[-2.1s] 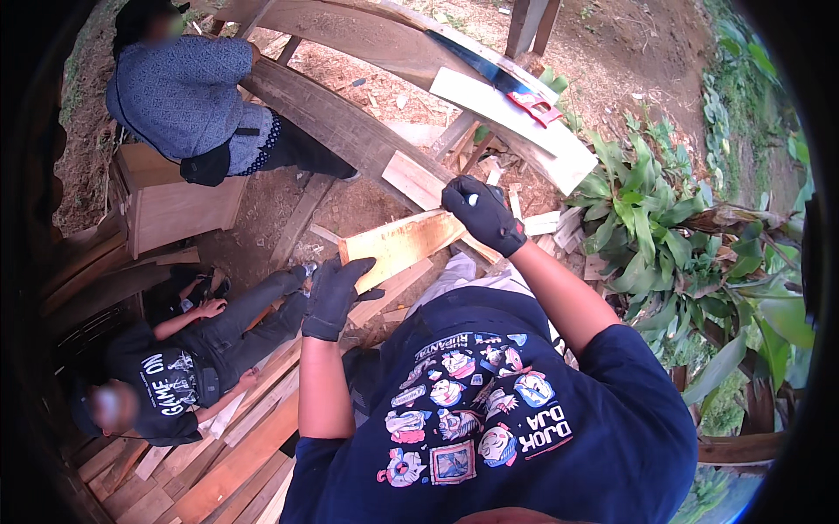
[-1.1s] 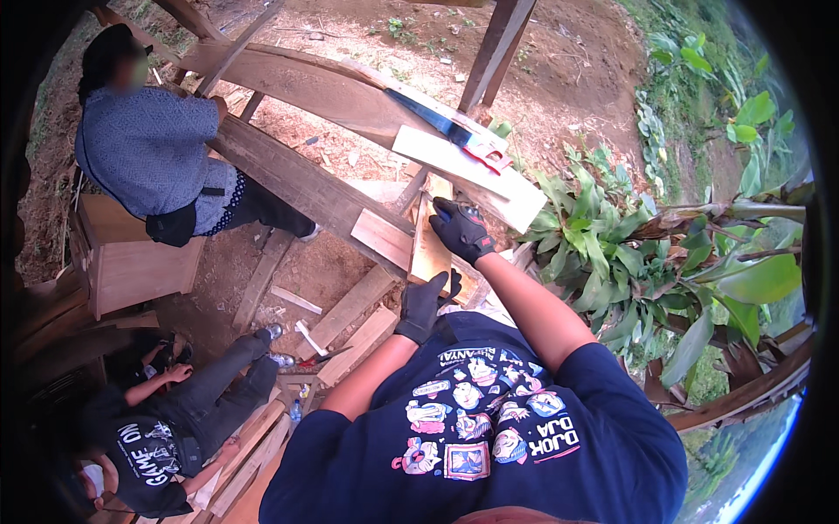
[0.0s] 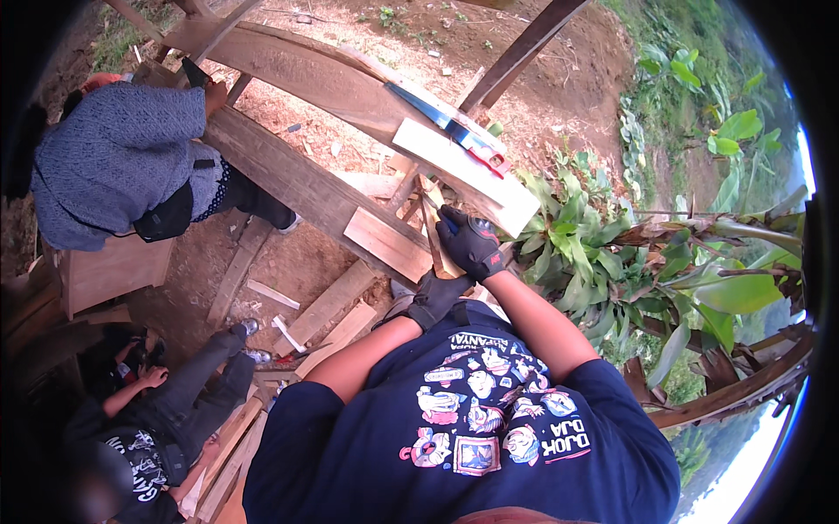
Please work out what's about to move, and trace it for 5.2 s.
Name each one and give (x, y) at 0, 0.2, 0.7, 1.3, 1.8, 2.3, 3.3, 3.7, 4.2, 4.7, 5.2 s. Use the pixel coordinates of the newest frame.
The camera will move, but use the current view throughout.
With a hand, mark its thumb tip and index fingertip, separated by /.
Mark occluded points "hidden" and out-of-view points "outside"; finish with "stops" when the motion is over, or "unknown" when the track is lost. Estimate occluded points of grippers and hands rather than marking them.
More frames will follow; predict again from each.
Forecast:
blue-handled chisel: (434, 207) (440, 208) (439, 208) (443, 210) (438, 200) (431, 200) (440, 199) (437, 196) (433, 195) (436, 195) (442, 192)
left hand: (475, 277)/(465, 269) (484, 277)/(462, 265) (480, 275)/(458, 266) (480, 273)/(463, 259) (487, 273)/(469, 261) (491, 277)/(465, 257) stops
right hand: (441, 228)/(445, 210) (447, 226)/(450, 208) (446, 217)/(449, 209) (452, 229)/(451, 218) (442, 219)/(442, 209) (441, 219)/(439, 208) (450, 218)/(447, 207) (443, 210)/(442, 202) (440, 212)/(439, 206) (442, 212)/(442, 209) (448, 206)/(446, 201)

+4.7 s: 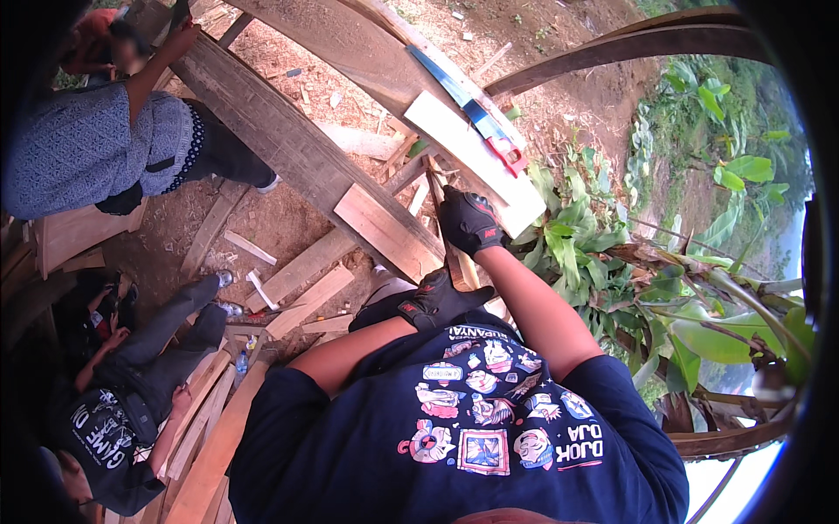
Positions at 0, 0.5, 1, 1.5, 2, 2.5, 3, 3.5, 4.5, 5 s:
blue-handled chisel: (443, 186) (450, 184) (443, 183) (461, 182) (454, 183) (450, 181) (423, 167) (454, 180) (453, 179) (451, 174)
left hand: (491, 295)/(473, 279) (493, 291)/(468, 272) (492, 288)/(473, 266) (498, 286)/(475, 271) (493, 287)/(468, 272) (492, 290)/(471, 268) (486, 299)/(461, 268) stops
right hand: (447, 207)/(447, 202) (455, 202)/(452, 193) (448, 202)/(447, 196) (465, 187)/(461, 190) (456, 203)/(454, 191) (458, 197)/(451, 185) (433, 184)/(432, 177) (463, 196)/(458, 186) stops

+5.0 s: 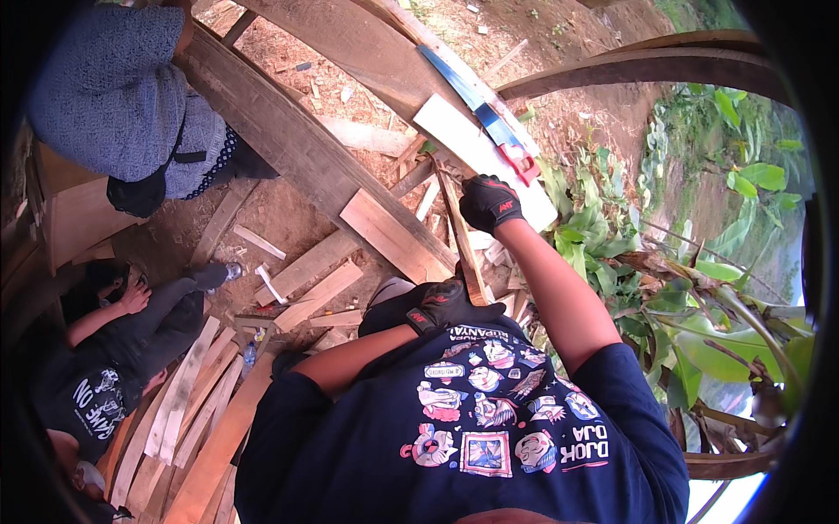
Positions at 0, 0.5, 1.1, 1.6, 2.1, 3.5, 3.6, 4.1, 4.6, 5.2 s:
blue-handled chisel: (460, 182) (461, 179) (467, 193) (442, 182) (459, 188) (474, 207) (472, 204) (463, 190) (456, 182) (458, 184)
right hand: (471, 201)/(470, 199) (471, 198)/(471, 197) (475, 208)/(478, 205) (451, 201)/(452, 199) (466, 202)/(468, 202) (479, 221)/(476, 209) (479, 220)/(475, 208) (470, 204)/(467, 200) (466, 198)/(465, 199) (458, 189)/(458, 193)

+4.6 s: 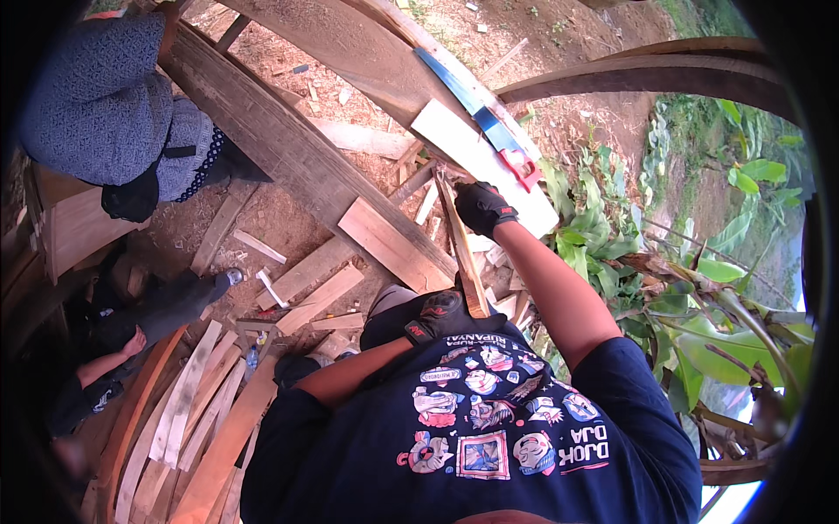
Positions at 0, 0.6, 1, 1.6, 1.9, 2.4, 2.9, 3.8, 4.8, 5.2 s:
yellowish wooden plank: (460, 244) (458, 244) (458, 240) (458, 239) (458, 241) (449, 239) (414, 249) (465, 289) (504, 292) (468, 269)
blue-handled chisel: (456, 187) (457, 189) (459, 190) (456, 185) (462, 190) (474, 208) (470, 200) (570, 211) (612, 232) (581, 253)
left hand: (499, 326)/(468, 281) (496, 325)/(467, 283) (495, 323)/(463, 284) (494, 323)/(464, 279) (494, 323)/(470, 299) (474, 316)/(459, 294) (410, 318)/(416, 294) (409, 380)/(422, 351) (441, 377)/(449, 341) (424, 355)/(424, 318)
right hand: (466, 205)/(465, 205) (457, 196)/(458, 199) (461, 201)/(459, 201) (462, 198)/(460, 205) (466, 205)/(467, 211) (469, 225)/(468, 206) (463, 208)/(472, 214) (548, 229)/(549, 230) (588, 237)/(581, 243) (563, 266)/(555, 265)

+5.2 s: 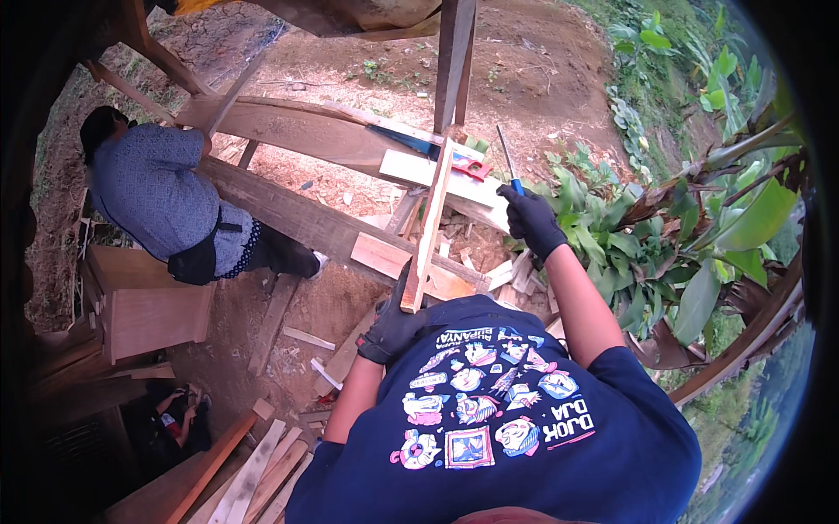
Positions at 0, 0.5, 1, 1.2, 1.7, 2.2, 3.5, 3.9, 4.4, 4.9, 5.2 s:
yellowish wooden plank: (430, 223) (408, 236) (417, 237) (421, 237) stops
blue-handled chisel: (513, 176) (485, 247) (417, 233) (420, 233) (421, 230) (423, 229) (418, 228) (418, 227) (416, 230) (415, 208) (409, 208)
left hand: (428, 311)/(419, 282) (431, 286)/(403, 255) (452, 290)/(411, 263) (457, 292)/(420, 260) (456, 292)/(430, 260) (455, 295)/(430, 265) (456, 301)/(436, 274) (450, 291)/(437, 275) (457, 303)/(445, 279) (460, 295)/(431, 267) (462, 302)/(440, 274)
right hand: (504, 191)/(502, 198) (484, 254)/(481, 254) (427, 247)/(426, 234) (428, 241)/(427, 233) (433, 242)/(430, 232) (433, 241)/(432, 232) (428, 249)/(426, 233) (425, 256)/(425, 233) (425, 256)/(425, 234) (420, 225)/(420, 213) (411, 220)/(413, 210)

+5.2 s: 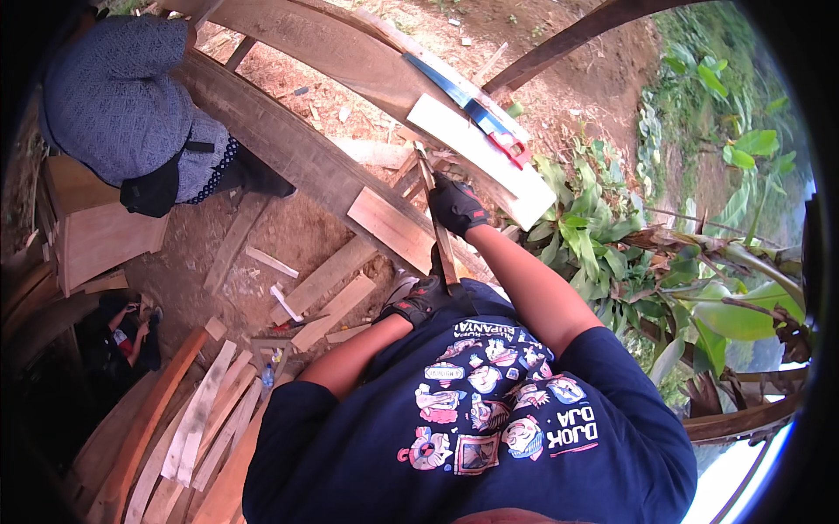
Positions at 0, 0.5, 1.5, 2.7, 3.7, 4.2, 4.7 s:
blue-handled chisel: (433, 174) (444, 175) (433, 158) (467, 248) (448, 220) (436, 193) (428, 157)
left hand: (462, 297)/(444, 255) (463, 287)/(438, 243) (461, 287)/(431, 242) (446, 297)/(443, 277) (451, 293)/(449, 278) (452, 294)/(453, 282) (454, 292)/(454, 286)
right hand: (433, 192)/(435, 176) (446, 180)/(443, 176) (426, 172)/(438, 175) (477, 277)/(472, 252) (449, 258)/(452, 229) (442, 225)/(439, 198) (436, 178)/(436, 176)

